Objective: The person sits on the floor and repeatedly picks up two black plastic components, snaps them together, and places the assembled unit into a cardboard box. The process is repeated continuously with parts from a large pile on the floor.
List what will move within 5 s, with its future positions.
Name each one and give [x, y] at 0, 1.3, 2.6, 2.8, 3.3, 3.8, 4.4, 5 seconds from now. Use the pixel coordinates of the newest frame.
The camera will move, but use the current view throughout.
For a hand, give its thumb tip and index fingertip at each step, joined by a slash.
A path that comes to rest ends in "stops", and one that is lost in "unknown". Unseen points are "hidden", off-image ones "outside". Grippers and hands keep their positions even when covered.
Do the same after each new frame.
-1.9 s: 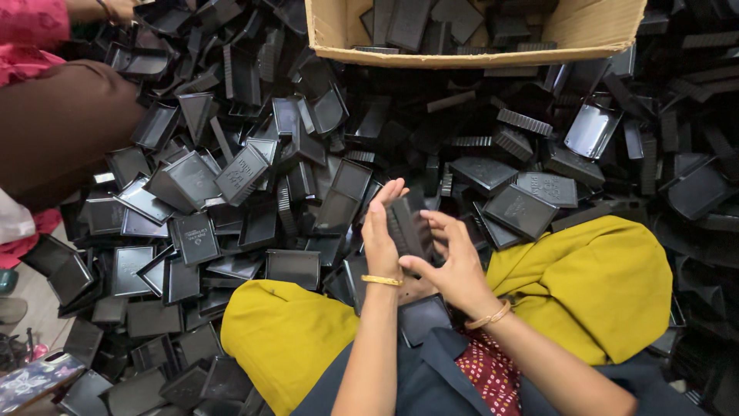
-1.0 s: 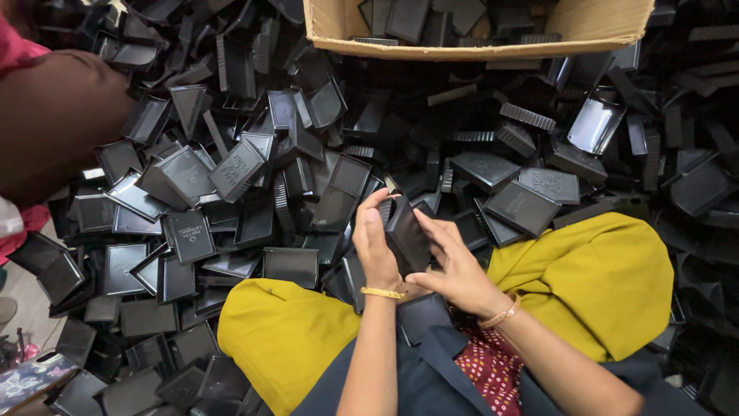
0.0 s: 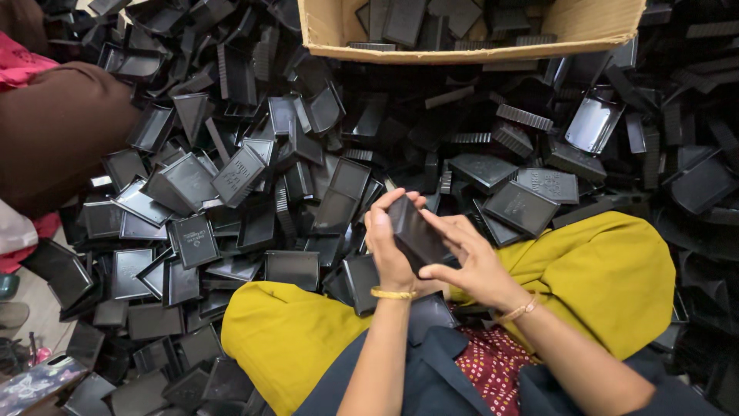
black plastic tray half: [413, 233] [429, 242] hidden hidden hidden hidden hidden hidden
black ribbed plastic lid: [418, 233] [434, 240] hidden hidden hidden hidden hidden hidden
black plastic tray half: hidden hidden [415, 235] [400, 244] [417, 252] hidden hidden hidden
black embossed plastic lid: [521, 209] [521, 209] [491, 207] [436, 234] [423, 246] [445, 24] hidden hidden
black plastic tray half: [348, 181] [348, 181] [348, 181] [348, 181] [348, 181] [347, 183] [359, 220] [389, 247]
black ribbed plastic lid: hidden hidden hidden hidden hidden [426, 232] [420, 226] [407, 242]
left hand: [380, 215]/[401, 193] [389, 207]/[403, 197] [376, 207]/[406, 195] [395, 211]/[417, 195] [391, 209]/[386, 230] [385, 175]/[374, 171] [339, 216]/[319, 190] [361, 221]/[390, 207]
right hand: [422, 277]/[422, 214] [441, 254]/[430, 209] [488, 239]/[497, 185] [439, 259]/[449, 202] [429, 269]/[422, 251] [434, 137]/[431, 124] [433, 258]/[431, 207] [409, 255]/[418, 216]

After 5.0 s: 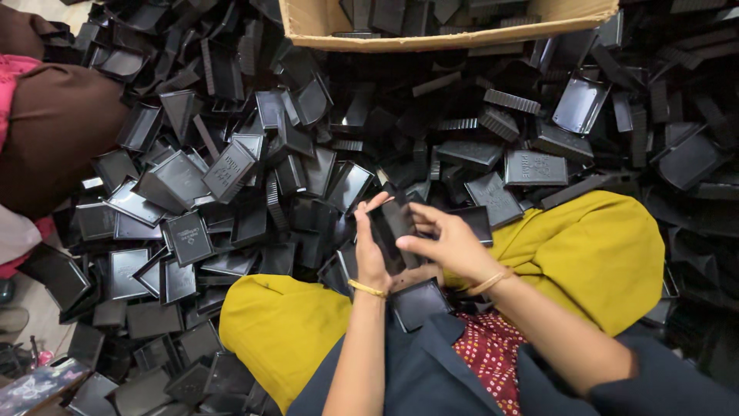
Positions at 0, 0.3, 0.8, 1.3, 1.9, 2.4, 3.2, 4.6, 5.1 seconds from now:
black plastic tray half: [383, 237] [392, 242] [401, 238] [390, 259] [537, 148] [537, 148] [537, 148] [461, 187] hidden
black ribbed plastic lid: [401, 231] [399, 238] [405, 236] [392, 250] [546, 145] [546, 145] [546, 145] [460, 190] hidden
black plastic tray half: hidden hidden hidden hidden [357, 203] [386, 240] [390, 222] hidden hidden
black ribbed plastic lid: hidden hidden hidden [411, 213] [406, 217] [425, 206] [396, 216] [412, 17] hidden
black plastic tray half: hidden hidden hidden hidden hidden hidden hidden [357, 214] [395, 231]
left hand: [355, 212]/[383, 198] [361, 213]/[383, 197] [378, 215]/[390, 200] [362, 223]/[360, 230] [355, 200]/[342, 181] [352, 215]/[373, 202] [361, 200]/[379, 180] [359, 223]/[349, 207] [378, 239]/[357, 204]
right hand: [404, 244]/[412, 205] [400, 253]/[406, 215] [408, 246]/[405, 221] [401, 264]/[401, 249] [397, 259]/[386, 221] [430, 205]/[452, 176] [407, 241]/[406, 206] [482, 163]/[474, 141] [457, 217]/[450, 202]

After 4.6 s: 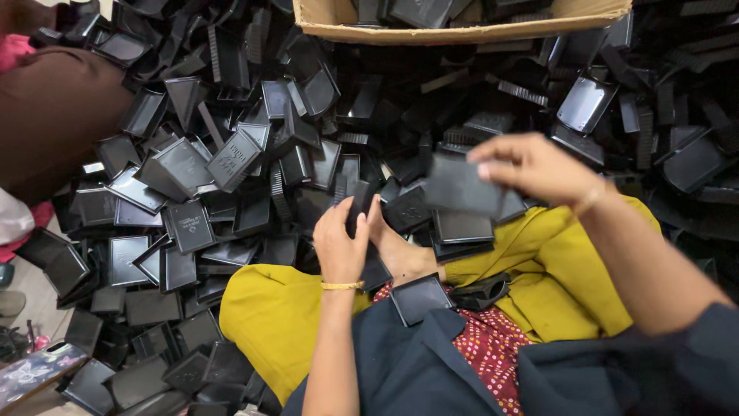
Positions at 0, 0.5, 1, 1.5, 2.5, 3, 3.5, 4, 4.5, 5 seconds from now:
black plastic tray half: [359, 208] [396, 227] [400, 232] [404, 237] [415, 15] stops
black ribbed plastic lid: [464, 226] [457, 237] [420, 221] [409, 235] hidden hidden hidden hidden hidden hidden
black plastic tray half: hidden hidden hidden hidden [314, 135] [392, 199] [378, 229] [390, 233] [390, 141] hidden
black ribbed plastic lid: hidden hidden hidden hidden hidden [453, 192] [395, 233] [396, 233] [393, 136] hidden
left hand: [361, 218]/[351, 202] [379, 235]/[359, 199] [373, 211]/[378, 196] [381, 208]/[398, 205] [334, 151]/[316, 128] [378, 202]/[357, 189] [343, 204]/[368, 183] [365, 204]/[387, 194] [349, 179]/[336, 174] [370, 206]/[343, 170]
right hand: [486, 161]/[479, 139] [459, 216]/[452, 200] [416, 250]/[424, 210] [415, 245]/[404, 227] [428, 229]/[402, 201] [452, 204]/[457, 173] [402, 260]/[406, 208] [403, 253]/[398, 215] [423, 165]/[427, 163] [460, 165]/[463, 134]

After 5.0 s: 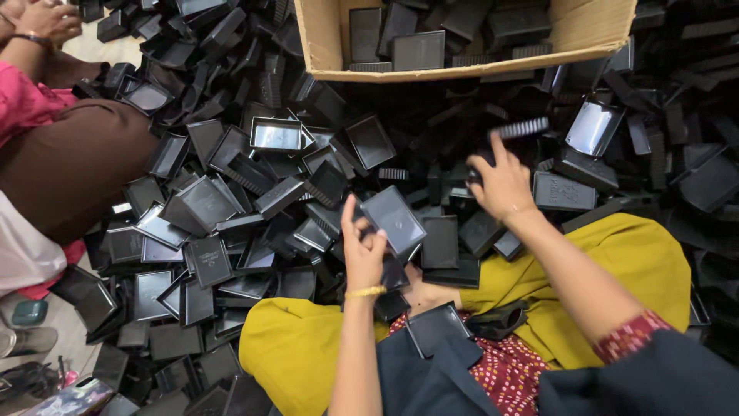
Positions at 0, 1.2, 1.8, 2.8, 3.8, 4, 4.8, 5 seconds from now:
black plastic tray half: [393, 220] [402, 253] [407, 182] hidden hidden hidden hidden hidden
black ribbed plastic lid: [479, 173] [411, 251] [411, 178] hidden hidden hidden hidden hidden
black plastic tray half: hidden hidden [393, 238] [408, 259] [407, 152] hidden hidden hidden
black ribbed plastic lid: hidden hidden hidden [430, 243] [410, 148] hidden hidden hidden
black plastic tray half: hidden hidden hidden hidden [326, 218] [319, 212] [385, 255] [386, 253]
black ribbed plastic lid: hidden hidden hidden hidden hidden hidden [405, 232] [400, 249]
left hand: [383, 232]/[355, 198] [376, 230]/[396, 212] [372, 219]/[375, 218] [383, 228]/[402, 223] [341, 239]/[346, 243] [334, 208]/[303, 200] [361, 233]/[380, 215] [361, 234]/[380, 213]
right hand: [471, 187]/[472, 157] [420, 276]/[414, 236] [441, 200]/[442, 188] [427, 263]/[429, 223] [440, 179]/[446, 175] [433, 183]/[428, 172] [412, 257]/[423, 240] [405, 275]/[413, 235]

